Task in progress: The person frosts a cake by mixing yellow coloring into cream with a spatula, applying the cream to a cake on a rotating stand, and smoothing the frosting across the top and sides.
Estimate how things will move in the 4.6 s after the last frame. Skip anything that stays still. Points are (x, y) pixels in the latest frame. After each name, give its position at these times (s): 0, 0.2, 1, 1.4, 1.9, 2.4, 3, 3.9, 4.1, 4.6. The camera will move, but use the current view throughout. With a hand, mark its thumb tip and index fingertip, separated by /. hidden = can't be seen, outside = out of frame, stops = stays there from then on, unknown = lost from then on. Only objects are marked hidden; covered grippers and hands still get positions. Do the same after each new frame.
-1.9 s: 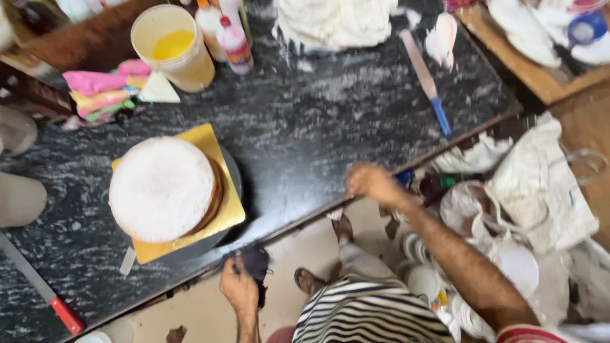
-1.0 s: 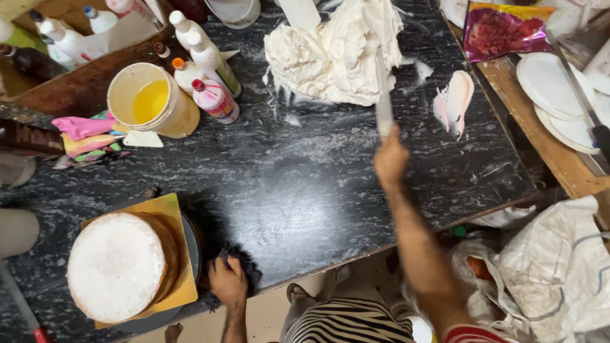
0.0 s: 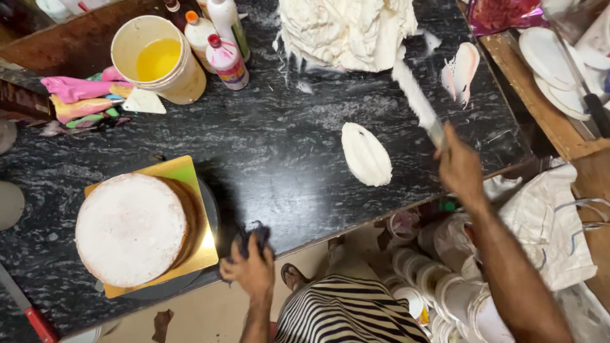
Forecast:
dark cloth: (254, 240) (234, 246) (135, 280) stops
blue-handled spatula: (426, 116) (414, 80) (381, 173) (387, 175) (420, 170) (410, 116) (174, 22) (266, 45) (397, 77) (428, 154)
white-capped food coloring bottle: hidden hidden hidden hidden hidden hidden (260, 144) (257, 185) (251, 182) (259, 177)
portion of cream: (366, 154) (366, 154) (366, 154) (377, 145) (366, 138) stops
left hand: (264, 246)/(246, 235) (197, 268)/(164, 274) (238, 262)/(232, 256) (289, 100)/(284, 99) outside/(267, 1) (271, 16)/(255, 26) (304, 150)/(292, 143) (306, 177)/(291, 163) (295, 170)/(279, 154) (280, 164)/(276, 152)
right hand: (444, 148)/(445, 124) (420, 100)/(423, 79) (419, 204)/(418, 179) (414, 204)/(413, 189) (441, 213)/(438, 196) (444, 169)/(445, 136) (220, 21)/(223, 15) (302, 36)/(292, 11) (450, 88)/(448, 56) (480, 182)/(480, 165)

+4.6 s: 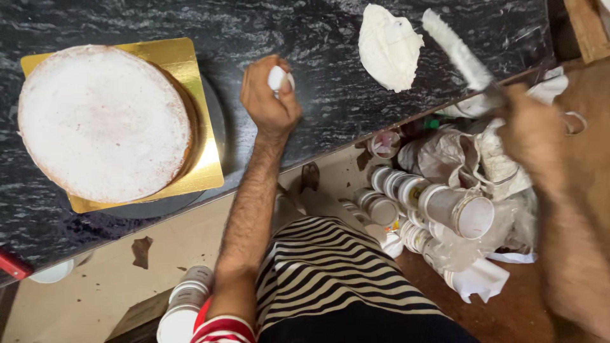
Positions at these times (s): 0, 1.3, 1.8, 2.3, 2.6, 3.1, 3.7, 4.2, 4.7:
dark cloth: (95, 227) (95, 227) (95, 227) (95, 227) (95, 227) (98, 215) (163, 206) (196, 196) (197, 188)
blue-handled spatula: (477, 74) (397, 85) (339, 115) (413, 96) (385, 86) (407, 76) (348, 106) (410, 101) (396, 71)
white-capped food coloring bottle: (277, 82) (336, 21) outside outside outside stops
portion of cream: (389, 48) (402, 51) (378, 64) (356, 60) (344, 31) (380, 57) (366, 46) (368, 53) (366, 46)
left hand: (284, 73)/(277, 57) (346, 21)/(345, 5) unknown
right hand: (496, 117)/(503, 97) (396, 113)/(398, 99) (357, 134)/(352, 117) (410, 132)/(410, 112) (387, 111)/(379, 90) (398, 112)/(393, 92) (362, 131)/(358, 114) (423, 123)/(411, 100) (381, 111)/(382, 106)

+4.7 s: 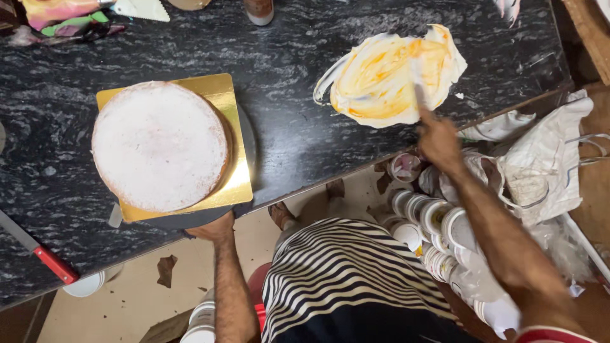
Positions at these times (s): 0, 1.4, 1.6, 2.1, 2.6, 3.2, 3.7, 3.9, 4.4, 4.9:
dark cloth: (238, 211) (251, 219) (246, 217) (281, 197) (277, 192) (276, 191) (277, 190) (275, 193) (280, 194) (279, 185)
blue-handled spatula: (420, 97) (384, 103) (429, 120) (432, 75) (426, 104) (439, 84) (424, 129) (380, 118) (369, 112) (427, 117)
portion of cream: (393, 78) (391, 81) (390, 72) (370, 67) (373, 76) (367, 81) (378, 78) (379, 79) (371, 75) (377, 73)
left hand: (222, 196)/(193, 199) (227, 199)/(199, 201) (223, 193)/(200, 198) (263, 184)/(239, 174) (265, 173)/(252, 172) (259, 174)/(249, 175) (257, 178)/(246, 180) (256, 178)/(247, 182) (262, 180)/(249, 181) (255, 177)/(245, 183)
right hand: (407, 135)/(407, 130) (395, 145)/(392, 122) (438, 151)/(432, 125) (442, 111)/(438, 90) (424, 145)/(415, 117) (440, 120)/(439, 114) (433, 145)/(421, 126) (390, 144)/(388, 136) (384, 146)/(378, 125) (445, 136)/(433, 126)

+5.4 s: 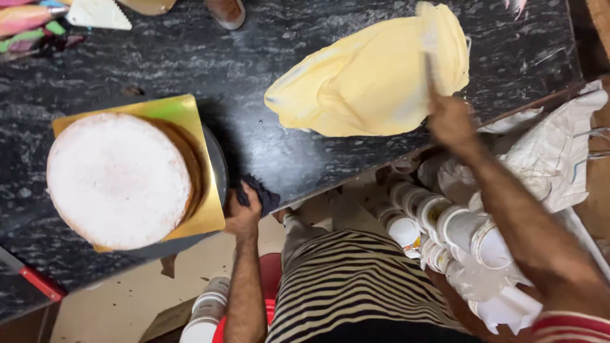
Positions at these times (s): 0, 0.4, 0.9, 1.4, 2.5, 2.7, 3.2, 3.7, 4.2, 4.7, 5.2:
dark cloth: (260, 195) (262, 194) (263, 201) (263, 192) (275, 213) (287, 222) (294, 221) (272, 229) (222, 250) (141, 224) (145, 250)
blue-handled spatula: (431, 74) (377, 117) (330, 123) (426, 130) (421, 113) (421, 113) (421, 113) (421, 113) (421, 113) (452, 99) (509, 69)
portion of cream: (372, 74) (373, 80) (367, 80) (367, 72) (381, 46) stops
left hand: (241, 183)/(231, 188) (249, 182)/(237, 183) (251, 185)/(235, 179) (249, 178)/(236, 180) (271, 195)/(273, 188) (273, 199)/(283, 195) (276, 209)/(286, 198) (261, 212)/(272, 209) (223, 242)/(229, 233) (157, 213)/(119, 243) (167, 203)/(124, 228)
right hand: (427, 116)/(422, 108) (377, 147)/(375, 140) (367, 149)/(360, 124) (446, 147)/(439, 148) (392, 135)/(399, 116) (387, 145)/(390, 129) (322, 195)/(306, 169) (296, 246)/(279, 236) (243, 253)/(233, 245) (428, 141)/(450, 121) (501, 101)/(507, 81)

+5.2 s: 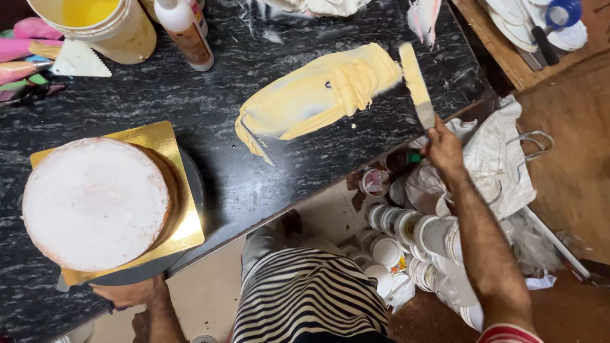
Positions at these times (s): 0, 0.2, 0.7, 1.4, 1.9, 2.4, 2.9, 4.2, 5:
blue-handled spatula: (422, 105) (397, 106) (341, 143) (316, 169) (337, 130) (290, 172) (386, 129) (328, 152) (413, 110)
portion of cream: (322, 93) (321, 103) (311, 106) (312, 110) (301, 113) (310, 91) (314, 95) (351, 99) (364, 102)
left hand: (138, 251)/(92, 281) (119, 259)/(102, 283) (131, 257)/(107, 282) (136, 240)/(121, 262) (130, 249)/(114, 270) (125, 241)/(101, 263) (135, 234)/(112, 257) (134, 241)/(101, 266) (119, 249)/(106, 268)
right hand: (428, 131)/(430, 116) (407, 131)/(408, 118) (371, 178)/(360, 156) (371, 185)/(355, 166) (355, 175)/(347, 149) (320, 200)/(321, 176) (394, 164)/(391, 139) (344, 192)/(339, 166) (422, 129)/(425, 111)

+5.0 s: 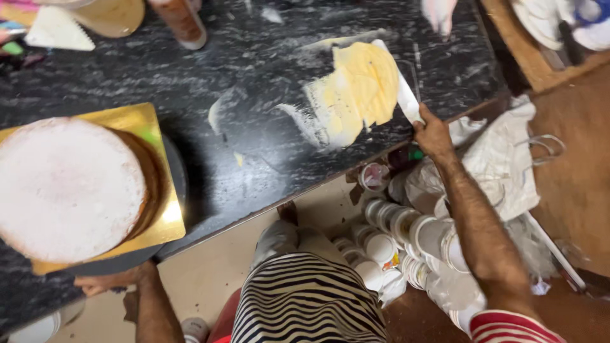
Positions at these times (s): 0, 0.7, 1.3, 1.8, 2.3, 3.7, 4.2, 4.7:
blue-handled spatula: (408, 100) (343, 125) (363, 118) (356, 122) (356, 111) (365, 116) (363, 120) (337, 143)
portion of cream: (355, 91) (338, 96) (330, 92) (344, 95) (331, 93) (318, 95) (324, 99) (330, 85)
left hand: (95, 247)/(83, 266) (102, 242)/(88, 262) (94, 248)/(84, 270) (87, 263)/(76, 283) (95, 254)/(82, 277) (112, 239)/(73, 250) (37, 279)/(23, 283) (44, 257)/(66, 233)
right hand: (416, 118)/(420, 99) (361, 155)/(347, 131) (384, 155)/(378, 134) (386, 146)/(375, 134) (363, 146)/(355, 135) (385, 143)/(381, 124) (377, 141)/(375, 139) (366, 172)/(353, 152)

